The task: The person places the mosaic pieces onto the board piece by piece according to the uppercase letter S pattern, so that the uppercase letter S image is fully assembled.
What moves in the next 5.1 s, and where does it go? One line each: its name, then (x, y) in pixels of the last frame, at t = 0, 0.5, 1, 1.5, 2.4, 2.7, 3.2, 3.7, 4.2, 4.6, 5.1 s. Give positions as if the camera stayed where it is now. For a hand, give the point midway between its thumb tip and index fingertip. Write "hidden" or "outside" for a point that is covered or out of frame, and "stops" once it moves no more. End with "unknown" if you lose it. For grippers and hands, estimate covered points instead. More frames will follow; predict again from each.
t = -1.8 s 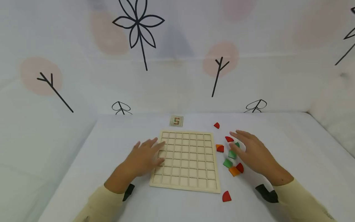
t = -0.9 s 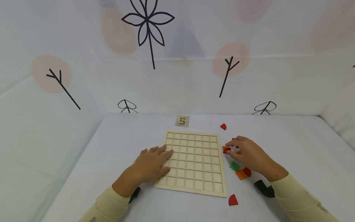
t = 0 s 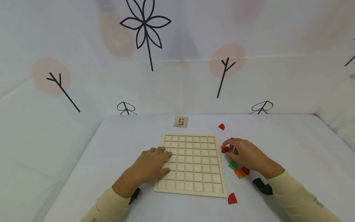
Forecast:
red quarter-circle piece: (225, 150) (225, 150) (225, 151) (221, 149) (197, 135) (197, 138) (198, 145) (198, 147) stops
right hand: (229, 152) (228, 153) (230, 154) (225, 153) (203, 138) (201, 141) (202, 148) stops

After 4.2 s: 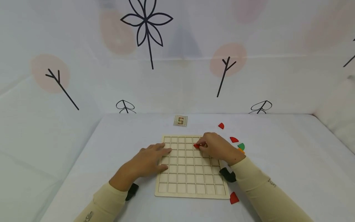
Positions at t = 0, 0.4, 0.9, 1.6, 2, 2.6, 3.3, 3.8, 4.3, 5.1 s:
right hand: (203, 147) (202, 149) (202, 148) (202, 148) (202, 149) (212, 140) (228, 144) (228, 150) stops

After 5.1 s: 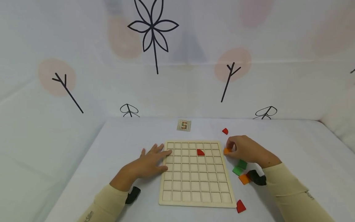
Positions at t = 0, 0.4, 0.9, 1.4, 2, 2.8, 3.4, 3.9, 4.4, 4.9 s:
orange square piece: (227, 151) (214, 145) (198, 144) (196, 152) stops
right hand: (232, 154) (218, 147) (202, 147) (199, 155) (198, 155) (197, 153) (196, 153) (196, 152) (197, 149) (208, 139)

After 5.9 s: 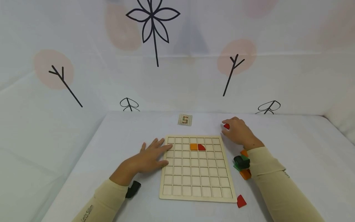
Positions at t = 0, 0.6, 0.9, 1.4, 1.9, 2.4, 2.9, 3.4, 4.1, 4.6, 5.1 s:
red quarter-circle piece: (227, 126) (228, 128) (225, 129) (224, 131) (224, 131) (211, 130) (196, 138) (195, 140) (190, 145) stops
right hand: (228, 127) (229, 129) (229, 131) (228, 134) (226, 135) (214, 132) (199, 139) (197, 142) (193, 148) stops

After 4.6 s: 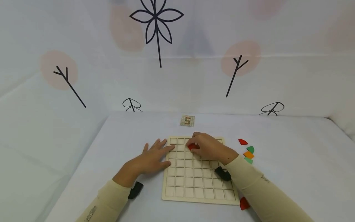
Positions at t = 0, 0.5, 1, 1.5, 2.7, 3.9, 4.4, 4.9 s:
right hand: (193, 150) (192, 149) (193, 149) (193, 150) (193, 150) (225, 139) (237, 139) (245, 135)

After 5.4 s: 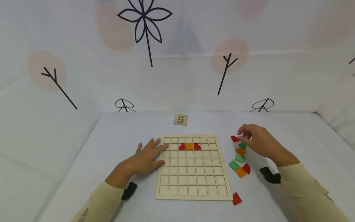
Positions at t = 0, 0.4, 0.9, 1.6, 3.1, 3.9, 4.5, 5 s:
green square piece: (240, 158) (240, 158) (240, 157) (238, 157) (219, 156) (200, 152) (194, 143) (190, 145)
right hand: (243, 139) (243, 154) (244, 160) (243, 161) (223, 159) (204, 154) (198, 145) (193, 146)

